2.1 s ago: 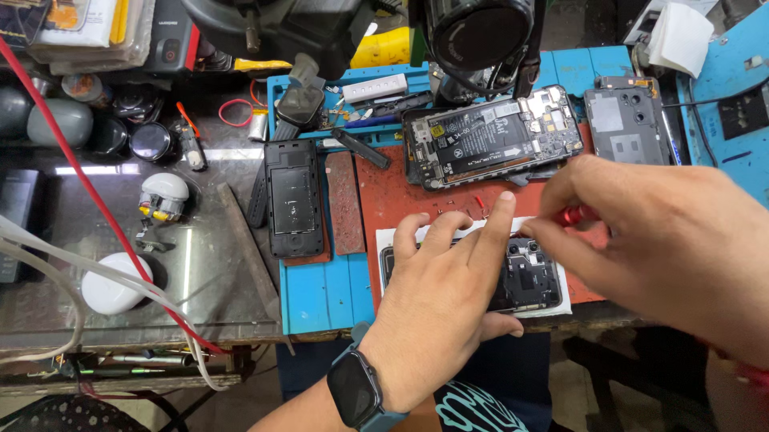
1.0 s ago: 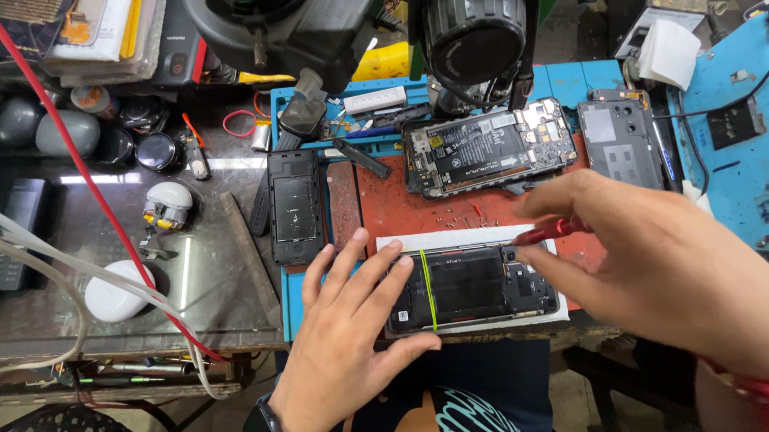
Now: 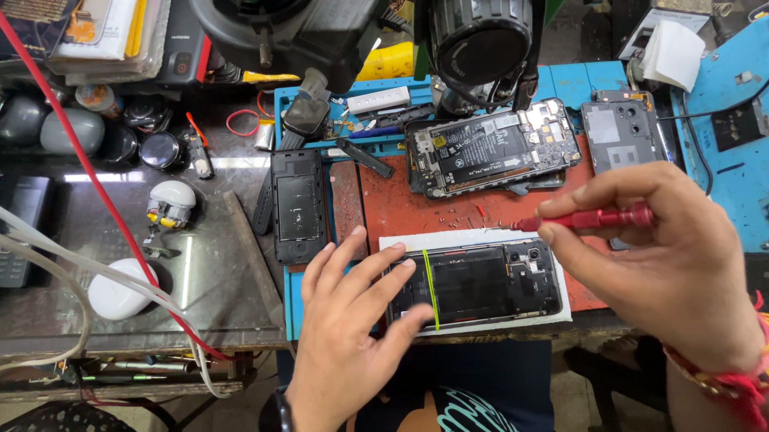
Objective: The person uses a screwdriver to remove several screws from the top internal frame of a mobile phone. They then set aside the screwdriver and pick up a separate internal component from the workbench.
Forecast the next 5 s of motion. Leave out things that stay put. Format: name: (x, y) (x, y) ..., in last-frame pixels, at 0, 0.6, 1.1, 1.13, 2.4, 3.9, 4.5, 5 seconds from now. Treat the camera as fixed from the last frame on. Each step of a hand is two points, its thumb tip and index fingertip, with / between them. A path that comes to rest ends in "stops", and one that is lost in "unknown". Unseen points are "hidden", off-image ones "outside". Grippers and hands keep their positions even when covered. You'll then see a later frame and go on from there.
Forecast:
red precision screwdriver: (579, 221) (530, 287) (530, 290) (530, 290) (592, 270) (568, 281) (588, 216) (571, 213)
left hand: (428, 314)/(408, 265) (443, 295)/(441, 281) (440, 295)/(439, 280) (440, 294)/(438, 279) (441, 301)/(432, 272) stops
right hand: (550, 227)/(578, 194) (508, 305)/(534, 273) (509, 308)/(530, 278) (508, 309)/(530, 278) (560, 282)/(584, 261) (543, 300)/(550, 264) (566, 228)/(591, 203) (551, 222)/(577, 200)

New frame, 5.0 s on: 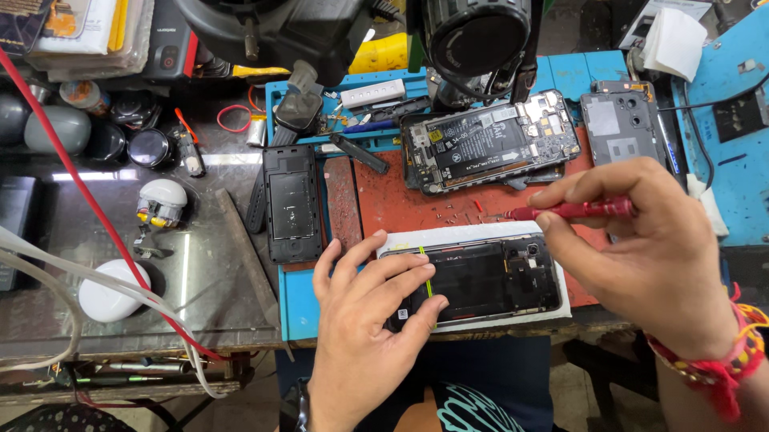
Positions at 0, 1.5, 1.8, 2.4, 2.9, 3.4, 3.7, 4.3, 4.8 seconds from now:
red precision screwdriver: (570, 210) (536, 281) (533, 285) (530, 297) (578, 270) (620, 228) (607, 230) (599, 223) (589, 215)
left hand: (440, 304)/(430, 274) (438, 304)/(439, 286) (437, 309)/(436, 294) (436, 309)/(436, 296) (439, 309)/(428, 271) stops
right hand: (548, 219)/(575, 196) (528, 302)/(553, 270) (522, 304)/(545, 273) (517, 314)/(544, 290) (561, 280)/(589, 255) (599, 235)/(621, 206) (586, 231)/(603, 211) (569, 235)/(586, 200) (564, 245)/(577, 191)

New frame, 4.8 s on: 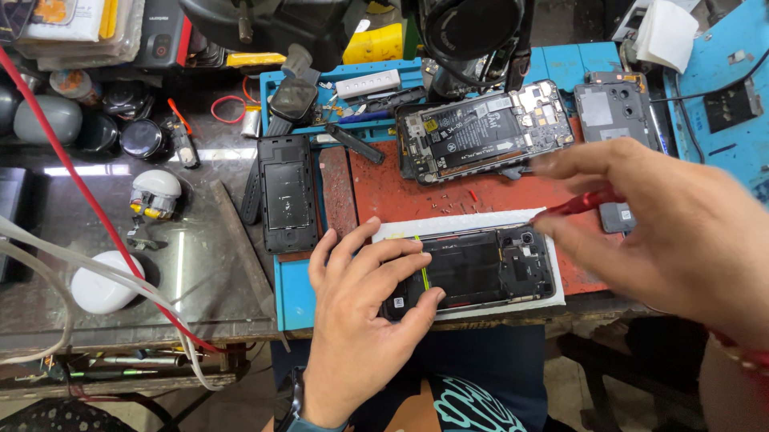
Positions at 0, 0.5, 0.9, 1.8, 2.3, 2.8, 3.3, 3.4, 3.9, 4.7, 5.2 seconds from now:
red precision screwdriver: (579, 204) (576, 210) (578, 202) (534, 255) (510, 281) (508, 284) (499, 290) stops
left hand: (437, 296)/(426, 263) (436, 296)/(425, 264) (435, 297)/(424, 263) (436, 289)/(424, 263) (430, 291)/(432, 276) (431, 292)/(431, 277) (426, 289)/(429, 275) (424, 288)/(428, 274) (425, 288)/(428, 274) (427, 287)/(427, 274) (431, 290)/(426, 269)
right hand: (555, 234)/(568, 181) (551, 227)/(563, 191) (545, 207)/(570, 174) (513, 270)/(545, 236) (486, 302)/(515, 261) (484, 305)/(511, 269) (480, 304)/(513, 289) stops

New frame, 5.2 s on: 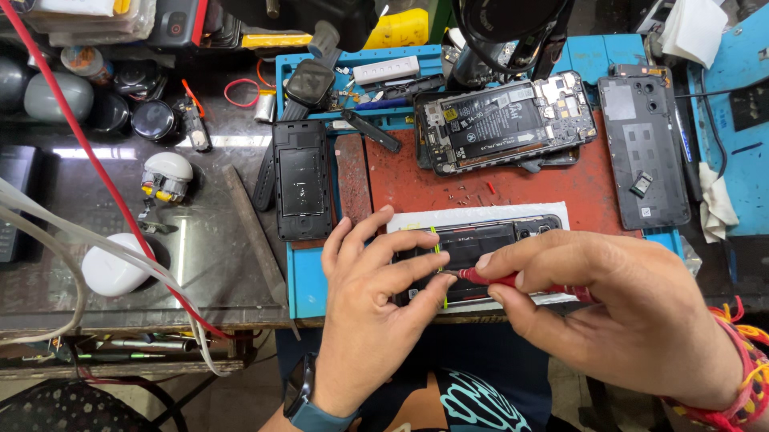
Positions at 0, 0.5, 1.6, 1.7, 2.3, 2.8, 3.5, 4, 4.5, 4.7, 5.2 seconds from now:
red precision screwdriver: (519, 281) (632, 264) (641, 270) (643, 270) (634, 263) (644, 264) (633, 259) (556, 187) (565, 225) (544, 267) (538, 277)
right hand: (500, 300)/(538, 282) (604, 265)/(630, 238) (622, 270)/(635, 263) (622, 270)/(632, 261) (609, 274)/(615, 240) (611, 267)/(620, 237) (611, 267)/(612, 234) (533, 198)/(563, 164) (540, 238)/(580, 207) (524, 281)/(564, 251) (517, 292)/(547, 266)

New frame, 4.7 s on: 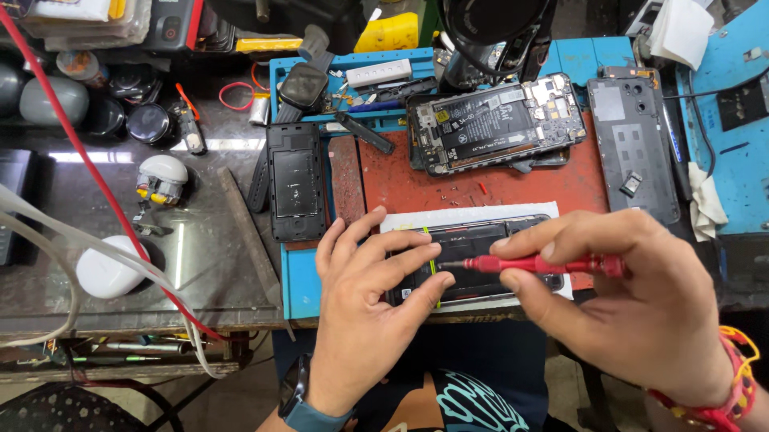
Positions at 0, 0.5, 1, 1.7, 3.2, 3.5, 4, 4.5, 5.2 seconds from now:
red precision screwdriver: (537, 264) (531, 274) (541, 277) (645, 243) (622, 232) (621, 238) (583, 207) (528, 204) (532, 259)
right hand: (517, 279)/(557, 248) (510, 289)/(540, 263) (528, 291)/(560, 263) (621, 247)/(653, 216) (603, 246)/(614, 206) (596, 243)/(605, 204) (558, 215)/(584, 182) (504, 215)/(528, 190) (508, 272)/(547, 243)

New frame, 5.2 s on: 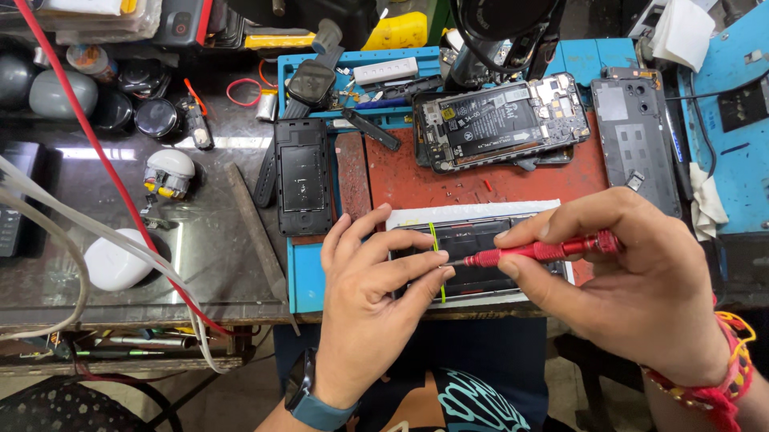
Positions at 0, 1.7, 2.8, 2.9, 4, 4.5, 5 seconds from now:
red precision screwdriver: (538, 252) (642, 215) (636, 200) (630, 204) (536, 184) (535, 248) (530, 263)
left hand: (446, 276)/(445, 261) (449, 276)/(438, 249) (450, 274)/(439, 247) (450, 274)/(439, 247) (444, 275)/(436, 249) (449, 274)/(436, 239) (441, 272)/(444, 256)
right hand: (514, 265)/(553, 236) (614, 219)/(645, 192) (598, 209)/(632, 166) (600, 218)/(619, 178) (514, 200)/(537, 167) (518, 265)/(551, 230) (511, 281)/(537, 249)

